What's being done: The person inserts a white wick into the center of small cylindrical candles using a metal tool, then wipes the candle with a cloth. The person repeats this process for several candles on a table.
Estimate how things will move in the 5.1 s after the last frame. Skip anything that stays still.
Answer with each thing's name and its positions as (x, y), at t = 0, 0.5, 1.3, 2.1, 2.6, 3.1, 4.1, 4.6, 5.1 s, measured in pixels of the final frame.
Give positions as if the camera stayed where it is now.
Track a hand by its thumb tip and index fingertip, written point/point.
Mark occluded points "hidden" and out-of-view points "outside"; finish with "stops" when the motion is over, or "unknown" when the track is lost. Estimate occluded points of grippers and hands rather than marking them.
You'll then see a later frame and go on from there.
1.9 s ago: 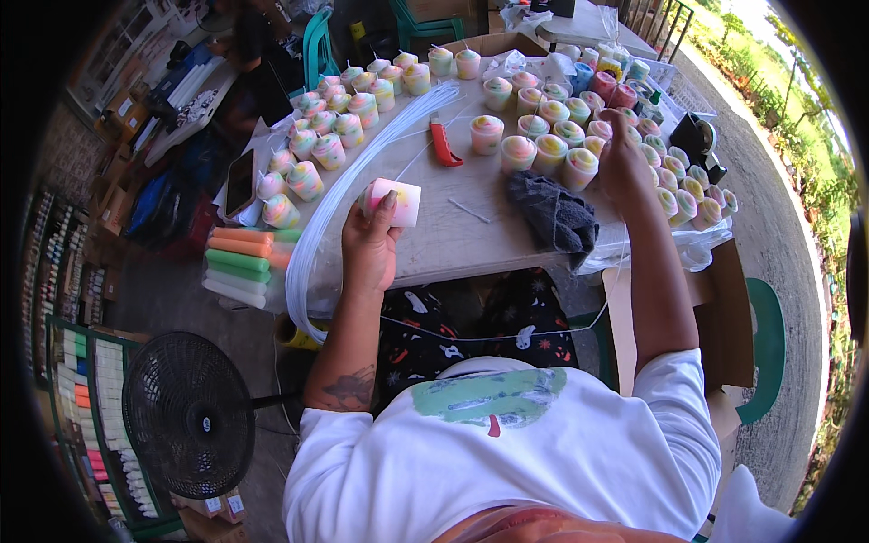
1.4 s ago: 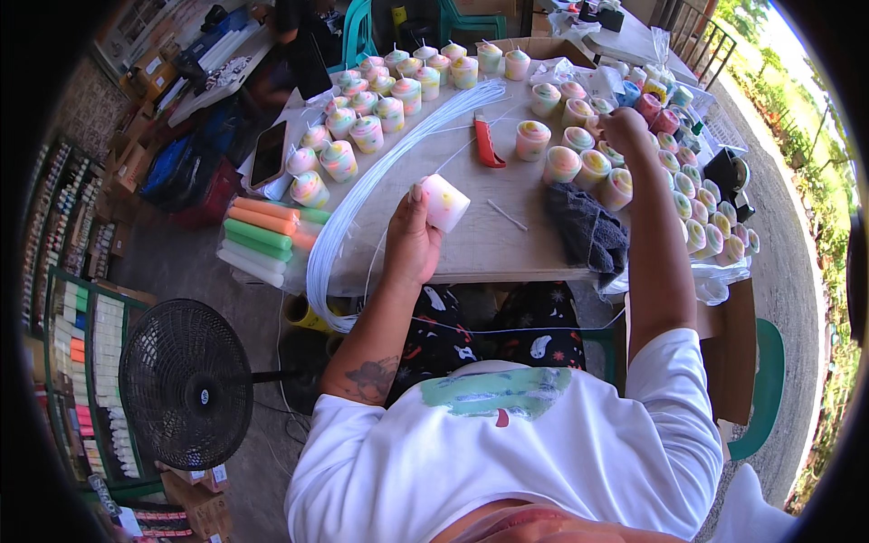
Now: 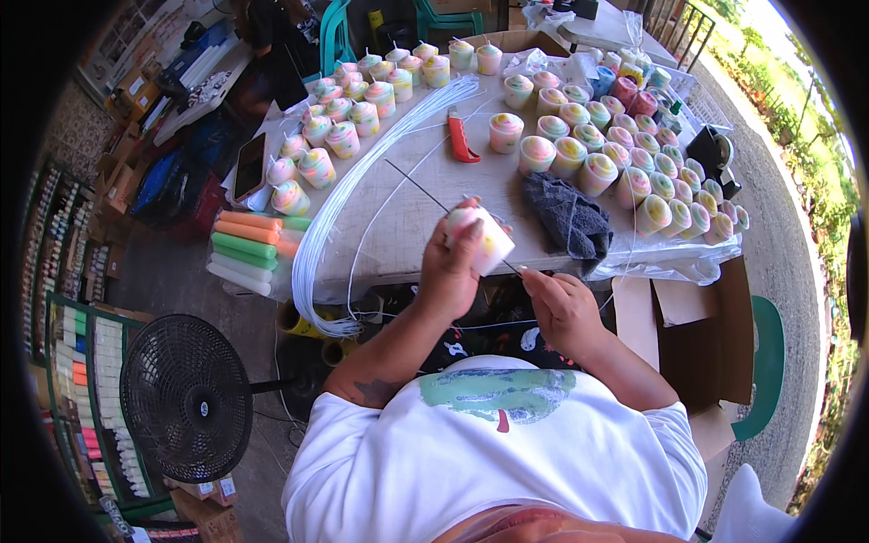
pastel swirl candle with pink patch: (481, 240) (473, 220) hidden (443, 168) stops
pastel swirl candle with yellow spots: (505, 132) (505, 132) (512, 126) (384, 201) (424, 208) (416, 207) (491, 253) (410, 195) (425, 209)
thin metal rod: (445, 210) (470, 208) (601, 159) (466, 254) (483, 260) (490, 257) (434, 214) (560, 194) (505, 158)
dark gray cloth: (568, 217) (568, 217) (568, 217) (568, 217) (568, 217) (568, 217) (568, 217) (568, 217) (548, 197)
left hand: (466, 221)/(479, 204) (424, 182)/(435, 165) (506, 150)/(500, 111) (344, 181)/(390, 178) (415, 198)/(418, 185) (428, 214)/(428, 190) (489, 260)/(473, 206) (376, 174)/(400, 167) (391, 192)/(412, 179)
right hand: (533, 295)/(522, 270) (535, 279)/(523, 275) (604, 278)/(595, 259) (552, 317)/(536, 293) (537, 304)/(528, 298) (534, 297)/(522, 304) (519, 285)/(512, 277) (601, 273)/(594, 267) (544, 212)/(559, 177)

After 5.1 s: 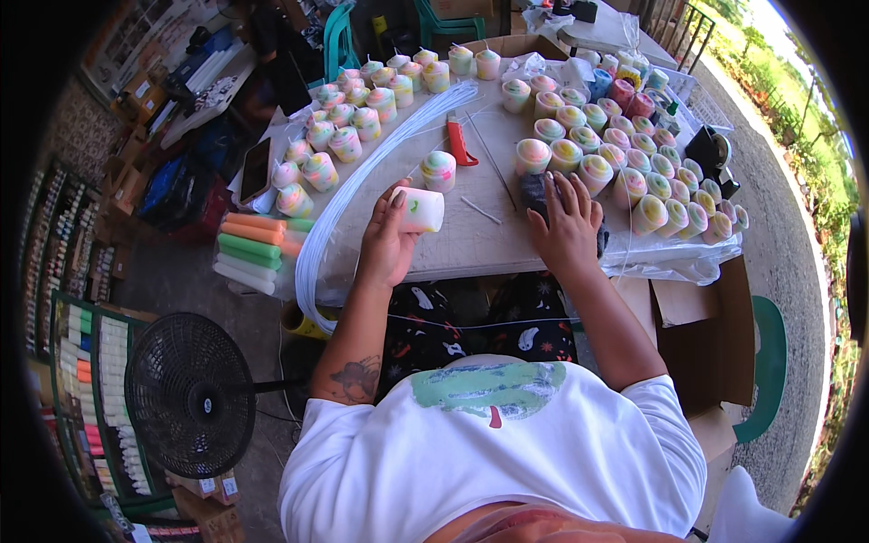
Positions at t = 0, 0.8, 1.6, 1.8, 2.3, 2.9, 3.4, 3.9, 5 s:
pastel swirl candle with pink patch: (439, 170) (439, 170) (439, 170) (439, 170) (441, 167) (505, 233) (548, 273) (447, 227) (602, 396)
pastel swirl candle with yellow spots: (418, 210) (573, 275) (526, 258) (540, 274) (412, 207) stops
dark gray cloth: (540, 197) (586, 249) (527, 231) (571, 241) (594, 239) (530, 219) (547, 229) (548, 217) (548, 217)
long white wick: (505, 324) (505, 324) (505, 324) (505, 324) (505, 324) (505, 324) (505, 324) (505, 324) (535, 320)
left hand: (387, 194)/(408, 182) (561, 247)/(561, 234) (517, 243)/(519, 227) (537, 290)/(530, 236) (451, 185)/(432, 131) (494, 206)/(513, 205) (546, 282)/(547, 241) (405, 200)/(454, 208) (569, 512)/(666, 355)
right hand: (538, 212)/(551, 177) (606, 219)/(592, 217) (539, 239)/(541, 230) (615, 186)/(589, 198) (648, 205)/(611, 188) (503, 236)/(511, 206) (544, 191)/(536, 212) (606, 168)/(619, 151) (634, 180)/(638, 174)

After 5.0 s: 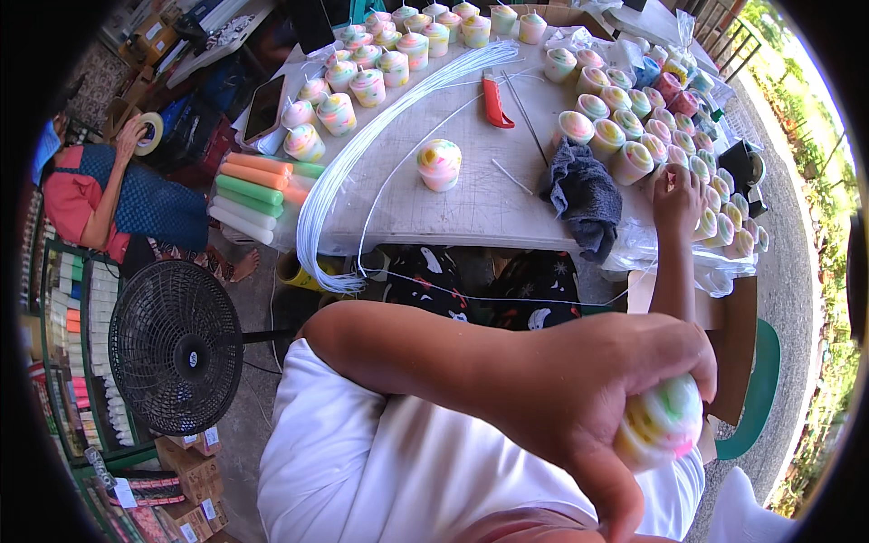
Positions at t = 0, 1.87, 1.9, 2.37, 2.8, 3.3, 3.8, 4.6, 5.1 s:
pastel swirl candle with pink patch: (659, 421) (478, 285) (479, 282) (451, 205) (459, 206) (469, 207) (470, 205) (473, 187) (473, 176)
long white wick: (550, 301) (558, 269) (558, 266) (553, 261) (549, 261) (560, 249) (554, 252) (593, 219) (573, 264)
left hand: (599, 530)/(713, 379) (486, 246)/(490, 259) (485, 240)/(490, 257) (412, 178)/(444, 169) unknown
right hand: (666, 173)/(670, 167) (607, 276)/(609, 283) (607, 275)/(609, 282) (613, 282)/(619, 284) (601, 282)/(609, 282) (612, 269)/(617, 271) (608, 272)/(614, 274) (642, 258)/(643, 258) (614, 277)/(617, 270)

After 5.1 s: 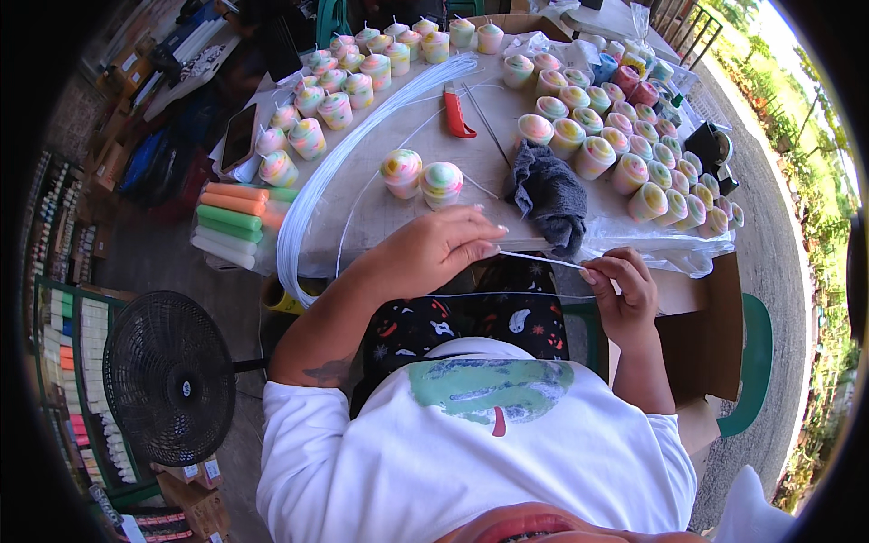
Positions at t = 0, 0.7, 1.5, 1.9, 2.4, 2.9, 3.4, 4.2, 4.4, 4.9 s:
pastel swirl candle with pink patch: (441, 185) (441, 185) (431, 196) (438, 206) (437, 205) (438, 202) (445, 205) stops
long white wick: (542, 259) (521, 285) (545, 252) (540, 251) (533, 249) (527, 252) (533, 244) (518, 250) (516, 250) (526, 250)
left hand: (485, 252)/(496, 238) (457, 285)/(448, 282) (389, 187)/(424, 168) (394, 192)/(432, 179) (383, 189)/(440, 176) (384, 188)/(439, 175) (387, 193)/(464, 197) (386, 192)/(460, 193) (386, 189)/(457, 191) (397, 192)/(452, 184)
right hand: (586, 270)/(589, 263) (580, 288)/(585, 286) (606, 285)/(616, 278) unknown

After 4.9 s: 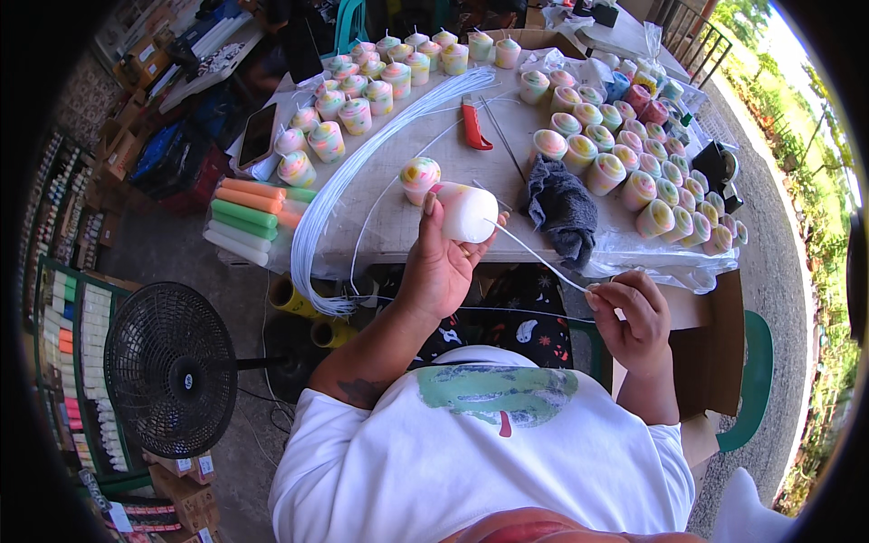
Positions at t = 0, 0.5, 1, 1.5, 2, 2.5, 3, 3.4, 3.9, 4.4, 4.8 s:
pastel swirl candle with pink patch: (464, 213) (485, 219) (486, 209) (501, 219) (510, 234) (454, 207) (462, 186) stops
pastel swirl candle with yellow spots: (420, 178) (420, 178) (420, 178) (420, 178) (420, 178) (420, 178) (420, 178) (420, 178) (420, 178) (406, 194) (425, 206)
long white wick: (540, 259) (551, 255) (542, 245) (536, 240) (541, 252) (582, 218) (539, 268) (514, 293) (548, 242) (494, 245) (488, 250)
left hand: (420, 198)/(471, 193) (454, 205)/(484, 195) (464, 206)/(478, 184) (478, 215)/(493, 193) (494, 225)/(506, 210) (473, 221)/(441, 182) (509, 261)/(516, 253) (485, 291)/(482, 289) (429, 189)/(413, 142) (356, 183)/(411, 179) (368, 196)/(432, 190)
right hand: (591, 298)/(597, 290) (585, 277)/(590, 269) (564, 269)/(567, 254) (547, 252)/(554, 244) (546, 263)/(557, 258) (612, 246)/(608, 240) (562, 277)/(566, 266) (547, 308)/(544, 295) (583, 270)/(588, 266) (541, 277)/(546, 269) (532, 283)/(536, 273)

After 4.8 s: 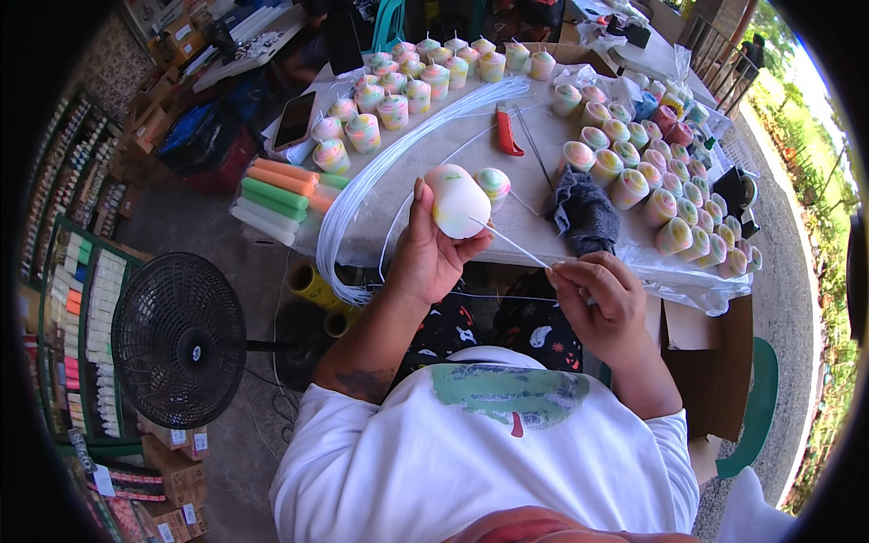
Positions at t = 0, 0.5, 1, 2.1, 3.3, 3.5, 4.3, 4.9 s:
pastel swirl candle with yellow spots: (458, 201) (460, 202) (459, 199) (467, 153) stops
pastel swirl candle with pink top: (577, 159) (577, 159) (577, 159) (578, 154) (494, 216) (493, 215) (448, 191) (450, 191)
long white wick: (516, 246) (515, 245) (524, 241) (643, 226) (543, 254) (548, 250) (556, 239) (543, 268)
left hand: (405, 184)/(466, 186) (412, 188)/(463, 185) (432, 190)/(460, 181) (581, 175)/(566, 142) (452, 170)/(529, 215) (447, 169)/(523, 205) (458, 203)/(437, 162) (506, 264)/(508, 257)
right hand: (555, 282)/(560, 271) (554, 282)/(556, 271) (560, 278)/(564, 269) (658, 260)/(663, 259) (585, 283)/(591, 286) (587, 277)/(594, 280) (591, 270)/(595, 266) (576, 283)/(584, 280)

